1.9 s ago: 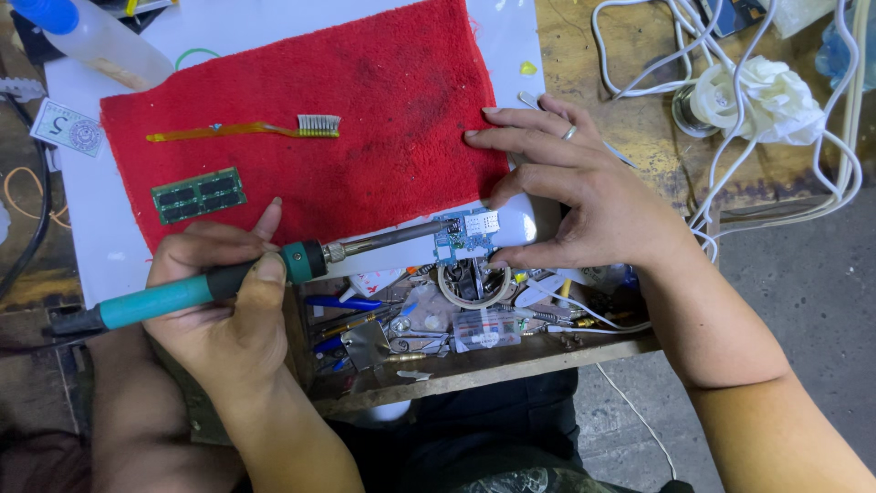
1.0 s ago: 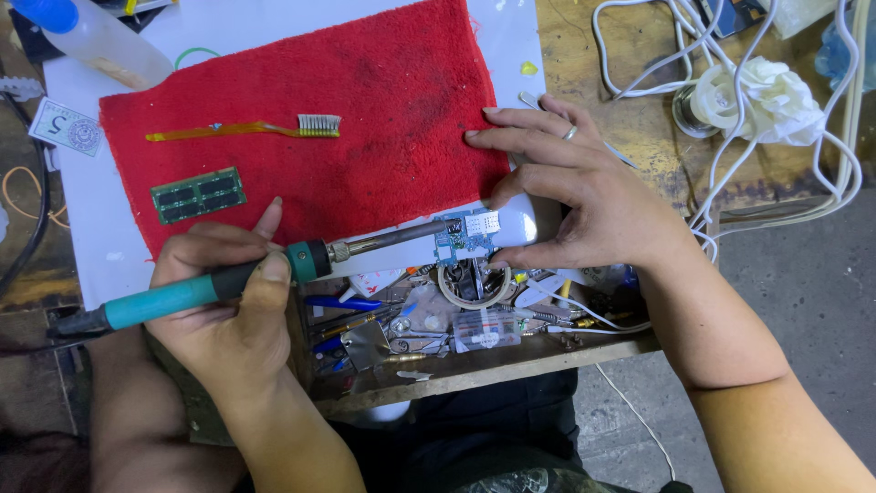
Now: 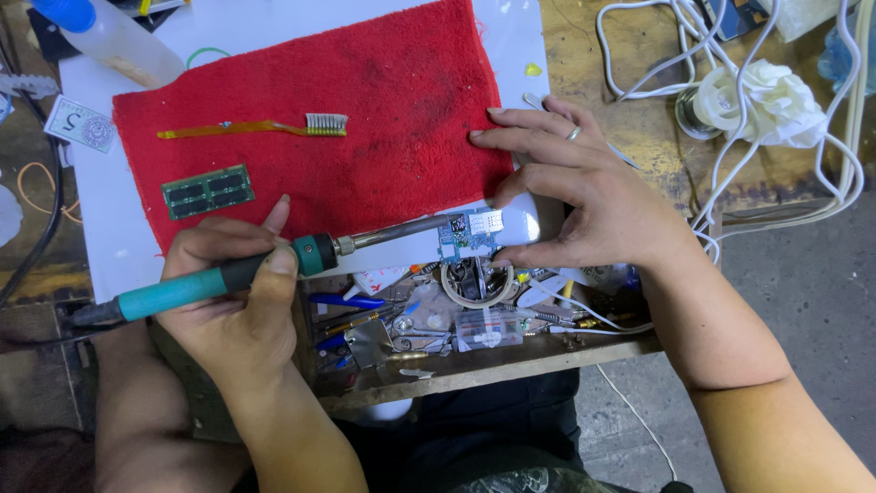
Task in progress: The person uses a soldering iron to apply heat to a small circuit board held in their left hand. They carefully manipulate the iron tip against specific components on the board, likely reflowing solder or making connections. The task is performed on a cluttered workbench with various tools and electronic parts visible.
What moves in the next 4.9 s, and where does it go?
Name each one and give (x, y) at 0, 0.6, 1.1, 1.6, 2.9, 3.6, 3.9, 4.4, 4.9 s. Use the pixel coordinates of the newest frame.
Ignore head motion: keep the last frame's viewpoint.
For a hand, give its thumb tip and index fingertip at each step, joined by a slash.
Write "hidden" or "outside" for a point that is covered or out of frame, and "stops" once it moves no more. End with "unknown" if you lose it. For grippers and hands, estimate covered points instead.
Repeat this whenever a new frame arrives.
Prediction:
left hand: (283, 243)/(262, 254) (281, 248)/(259, 257) (279, 250)/(255, 258) (278, 253)/(255, 262) (267, 252)/(249, 263) (267, 250)/(251, 258) (270, 246)/(253, 257) (270, 249)/(250, 260) (276, 249)/(256, 259)

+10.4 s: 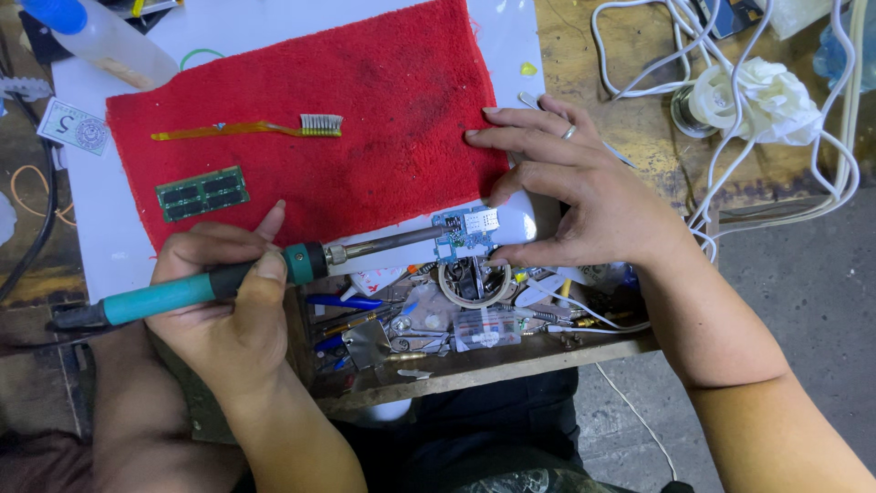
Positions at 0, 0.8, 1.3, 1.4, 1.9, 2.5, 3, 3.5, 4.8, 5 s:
left hand: (270, 250)/(250, 260) (269, 253)/(250, 264) (267, 254)/(248, 265) (270, 254)/(251, 264) (277, 251)/(256, 259) (263, 256)/(246, 266) (255, 259)/(239, 266) (256, 256)/(239, 264) stops

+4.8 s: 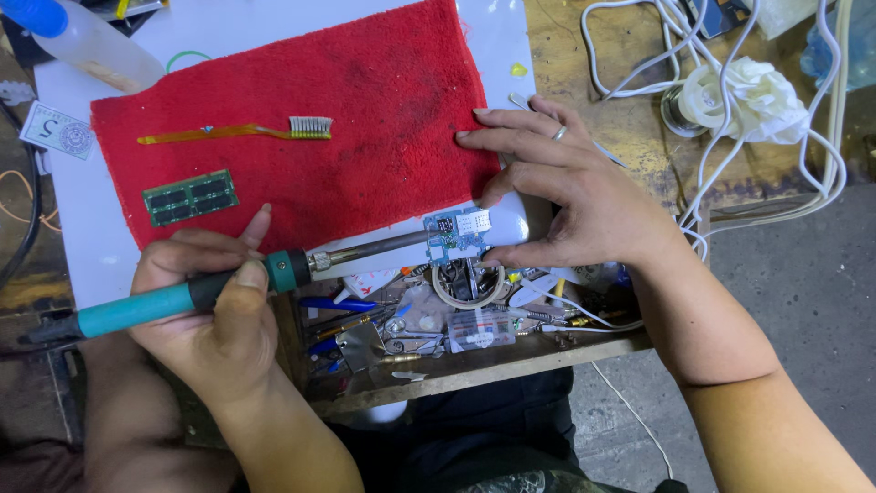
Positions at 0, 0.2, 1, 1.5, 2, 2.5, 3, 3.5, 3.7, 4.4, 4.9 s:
left hand: (247, 259)/(227, 263) (247, 257)/(225, 259) (259, 255)/(240, 264) (264, 253)/(240, 261) (265, 255)/(246, 266) (265, 251)/(243, 261) (260, 254)/(236, 257) (262, 258)/(242, 266) (262, 260)/(242, 268) (257, 260)/(231, 263) (254, 262)/(228, 264)

